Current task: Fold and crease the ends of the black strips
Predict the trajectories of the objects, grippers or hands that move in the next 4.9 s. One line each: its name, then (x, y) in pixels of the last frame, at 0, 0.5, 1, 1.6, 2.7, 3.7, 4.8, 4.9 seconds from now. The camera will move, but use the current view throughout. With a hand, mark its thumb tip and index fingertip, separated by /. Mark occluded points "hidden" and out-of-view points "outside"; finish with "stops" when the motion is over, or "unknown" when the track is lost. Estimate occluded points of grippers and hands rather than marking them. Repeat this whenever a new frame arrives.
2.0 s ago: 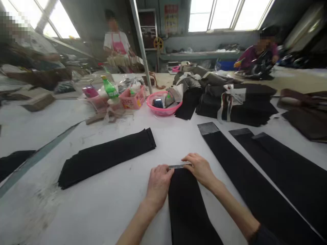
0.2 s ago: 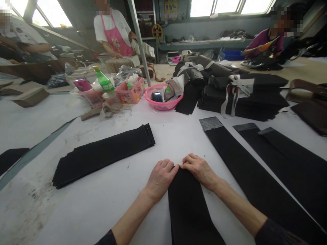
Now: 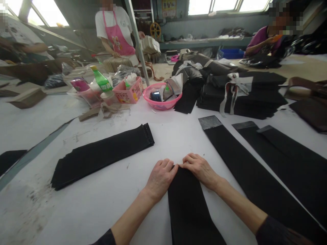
left hand: (175, 171)/(178, 166) (176, 172)/(181, 165) (175, 171)/(182, 165) (175, 171)/(185, 164) (177, 170)/(189, 164) (174, 169)/(178, 166) (168, 171)/(172, 167) (167, 171)/(173, 167)
right hand: (183, 167)/(180, 167) (186, 167)/(182, 167) (188, 165)/(185, 166) (191, 166)/(189, 167) (198, 166)/(194, 166) (183, 172)/(179, 163) (185, 170)/(174, 164) (184, 170)/(174, 165)

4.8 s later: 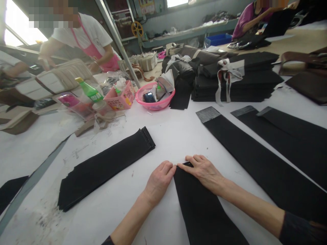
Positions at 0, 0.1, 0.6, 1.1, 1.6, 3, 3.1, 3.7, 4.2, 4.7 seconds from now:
black fabric strip: (200, 210) (201, 209) (202, 209) (205, 212) (203, 205) outside outside outside outside outside
left hand: (173, 172)/(177, 168) (173, 173)/(178, 168) (170, 175)/(176, 169) (178, 173)/(182, 166) (173, 176)/(179, 167) (192, 186)/(193, 188) (194, 190)/(195, 195) (182, 211)/(182, 215) (178, 219)/(179, 214) (180, 222)/(181, 211)
right hand: (190, 168)/(179, 164) (190, 169)/(179, 165) (190, 169)/(181, 164) (190, 169)/(183, 164) (201, 164)/(195, 160) (199, 179)/(195, 183) (201, 186)/(198, 191) (232, 218)/(212, 198) (234, 239)/(218, 201) (227, 232)/(220, 225)

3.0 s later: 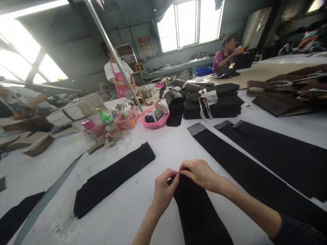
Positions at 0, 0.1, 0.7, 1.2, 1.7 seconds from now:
black fabric strip: (197, 214) (198, 216) (201, 220) (209, 230) (211, 234)
left hand: (179, 174)/(181, 177) (179, 176)/(181, 180) (171, 186)/(172, 191) (169, 192)/(171, 192) (171, 193)/(172, 191)
right hand: (183, 170)/(181, 173) (184, 173)/(182, 176) (196, 181)/(185, 172) (196, 192)/(188, 173) (193, 189)/(189, 186)

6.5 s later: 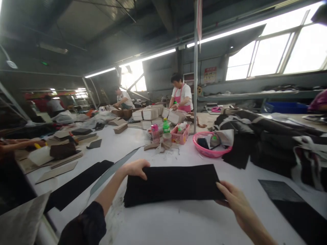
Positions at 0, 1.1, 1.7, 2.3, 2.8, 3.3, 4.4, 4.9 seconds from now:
black fabric strip: (175, 182) (207, 196) (207, 196) (207, 196) (207, 196) (207, 196) hidden hidden
stack of black fabric strips: (173, 194) (173, 194) (173, 194) (173, 194) (173, 194) (173, 194) (165, 184) (165, 184)
right hand: (218, 182)/(214, 185) outside outside outside outside unknown

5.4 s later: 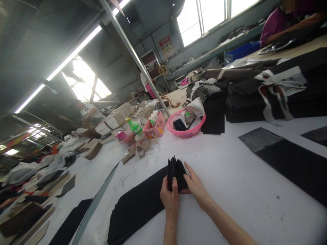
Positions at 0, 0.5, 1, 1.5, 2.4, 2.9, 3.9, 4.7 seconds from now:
stack of black fabric strips: (143, 201) (144, 200) (147, 196) (151, 193) (157, 194) (162, 195) (135, 199) (130, 199)
right hand: (183, 174)/(182, 164) (177, 168)/(176, 172) (178, 171)/(176, 170) (178, 175)/(176, 168) (182, 178)/(179, 166) (178, 178)/(178, 167) (180, 174)/(178, 168) (180, 172)/(181, 166)

